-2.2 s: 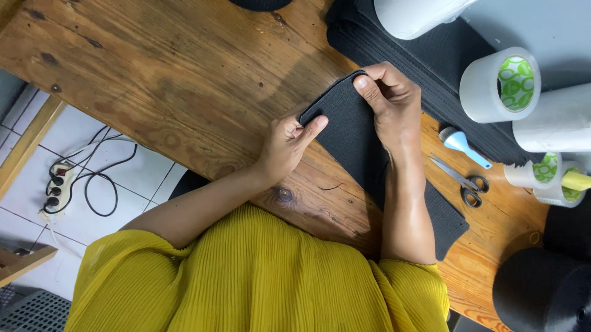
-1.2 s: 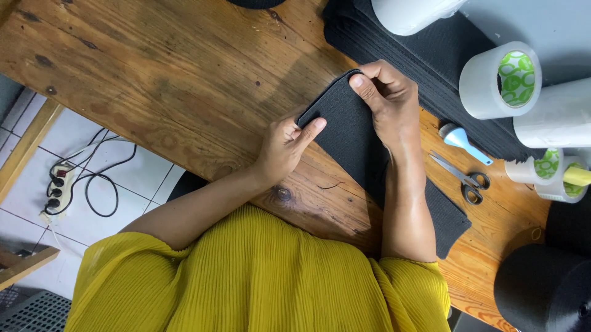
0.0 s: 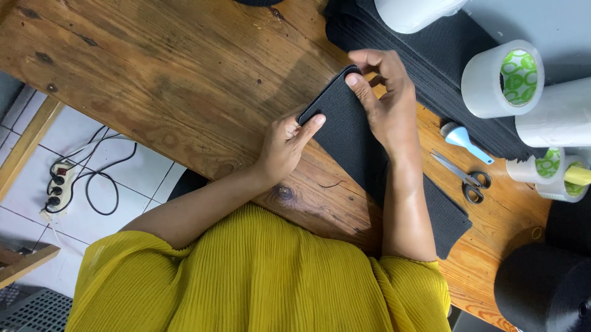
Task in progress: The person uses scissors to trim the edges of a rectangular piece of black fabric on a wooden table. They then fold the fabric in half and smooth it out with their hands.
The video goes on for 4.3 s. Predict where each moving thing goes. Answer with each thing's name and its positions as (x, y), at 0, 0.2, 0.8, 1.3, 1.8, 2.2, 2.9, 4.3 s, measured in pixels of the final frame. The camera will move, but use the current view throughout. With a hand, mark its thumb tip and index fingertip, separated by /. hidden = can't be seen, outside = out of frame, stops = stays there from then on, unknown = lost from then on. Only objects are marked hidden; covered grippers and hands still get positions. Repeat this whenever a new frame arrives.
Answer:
black fabric strip with embossed logo: (380, 164) (381, 168) (388, 188) (399, 93) (297, 107) (289, 115) (287, 101) (285, 104)
left hand: (320, 121)/(298, 143) (320, 122)/(327, 103) (353, 149)/(324, 161) (337, 100)/(313, 94) (303, 101)/(283, 87) (316, 109)/(333, 89) (407, 141)/(403, 139) (409, 136)/(404, 137)
right hand: (348, 78)/(354, 58) (329, 91)/(321, 75) (374, 59)/(367, 70) outside (426, 154)/(427, 146) (396, 166)/(396, 155) (391, 169)/(393, 157) (398, 171)/(389, 181)

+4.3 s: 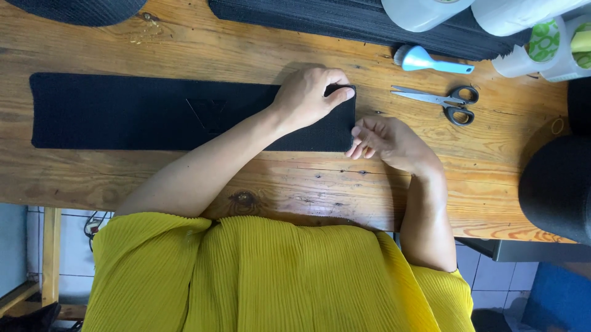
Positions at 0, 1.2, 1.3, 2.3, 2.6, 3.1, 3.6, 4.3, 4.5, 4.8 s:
black fabric strip with embossed logo: (199, 113) (199, 113) (200, 113) (201, 111) (203, 110) (202, 111) (201, 111) (224, 106) (271, 97) (331, 102)
left hand: (346, 89)/(345, 91) (351, 88)/(344, 93) (352, 89)/(344, 94) (355, 91)/(351, 95) (356, 94)/(355, 97) (354, 94)/(351, 97) (353, 94)/(342, 103) (359, 92)/(362, 84) (351, 94)/(362, 74) (287, 130)/(313, 79)
right hand: (351, 130)/(349, 143) (357, 133)/(354, 142) (358, 133)/(355, 143) (352, 124)/(361, 144) (350, 123)/(360, 141) (349, 121)/(363, 137) (351, 117)/(366, 133) (369, 106)/(377, 119) (413, 100)/(427, 120) (455, 109)/(467, 128)

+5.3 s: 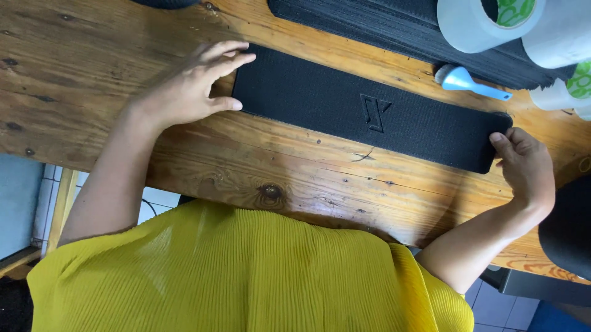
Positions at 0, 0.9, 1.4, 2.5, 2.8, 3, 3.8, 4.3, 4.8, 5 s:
black fabric strip with embossed logo: (373, 112) (369, 114) (372, 119) (368, 138) (367, 137) (366, 136) (372, 132) stops
left hand: (238, 107)/(254, 56) (236, 115)/(238, 55) (244, 106)/(236, 64) (244, 131)/(237, 63) (239, 142)/(239, 76) (239, 140)/(233, 79) (247, 136)/(248, 110) (248, 135)/(247, 108) (225, 127)/(224, 80) (234, 124)/(227, 82)
right hand: (496, 135)/(505, 156) (491, 138)/(498, 159) (496, 144)/(502, 166) (485, 165)/(486, 172) (483, 165)/(494, 168) (482, 164)/(497, 163) (489, 159)/(498, 160) stops

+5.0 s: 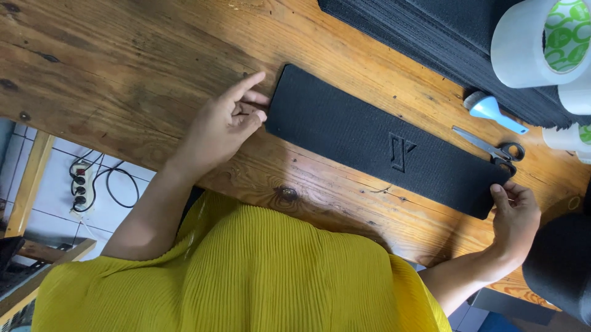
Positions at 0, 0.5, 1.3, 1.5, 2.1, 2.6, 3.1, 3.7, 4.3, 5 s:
black fabric strip with embossed logo: (394, 149) (395, 152) (395, 156) (396, 157) (395, 156) (392, 130) (390, 126) (390, 124) (389, 122) (361, 124)
left hand: (264, 119)/(263, 73) (278, 116)/(282, 107) (277, 120)/(283, 86) (274, 122)/(285, 89) (276, 116)/(286, 87) (273, 67)/(281, 42) (271, 59)/(276, 36) (272, 55)/(276, 39) (269, 54)/(274, 35) (222, 55)/(231, 33)
right hand: (496, 187)/(502, 190) (498, 187)/(502, 189) (499, 189)/(499, 194) (500, 188)/(500, 194) (499, 189)/(499, 197) (499, 180)/(500, 185) (493, 178)/(491, 187) (493, 176)/(492, 183) (491, 175)/(492, 184) (471, 175)/(496, 168)

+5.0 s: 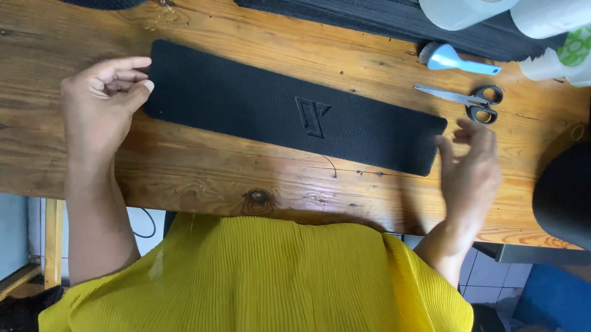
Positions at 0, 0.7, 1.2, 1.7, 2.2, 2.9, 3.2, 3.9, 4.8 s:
black fabric strip with embossed logo: (305, 114) (297, 114) (331, 122) (337, 124) stops
left hand: (147, 83)/(148, 59) (138, 87)/(136, 59) (184, 104)/(174, 71) (266, 145)/(256, 98) (267, 143)/(255, 97) (263, 143)/(250, 97) (258, 143)/(247, 99) (180, 133)/(180, 102) (312, 154)/(327, 98)
right hand: (439, 136)/(461, 123) (321, 159)/(343, 111) (367, 151)/(371, 114) (375, 151)/(380, 114) stops

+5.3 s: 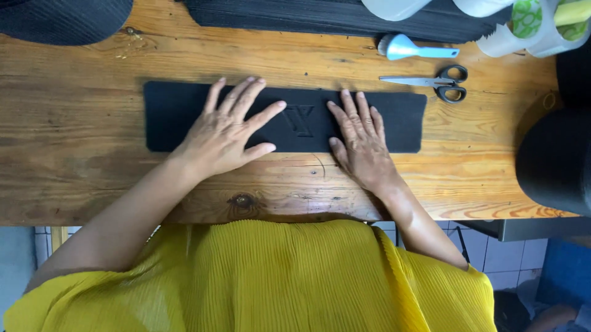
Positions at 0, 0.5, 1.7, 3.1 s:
black fabric strip with embossed logo: (291, 119) (247, 118) (237, 120) (243, 119)
left hand: (273, 146)/(283, 101) (227, 147)/(236, 100) (363, 100)/(355, 90) (382, 98)/(373, 93)
right hand: (333, 139)/(332, 103) (311, 155)/(334, 106) (330, 152)/(354, 114) (350, 180)/(369, 149)

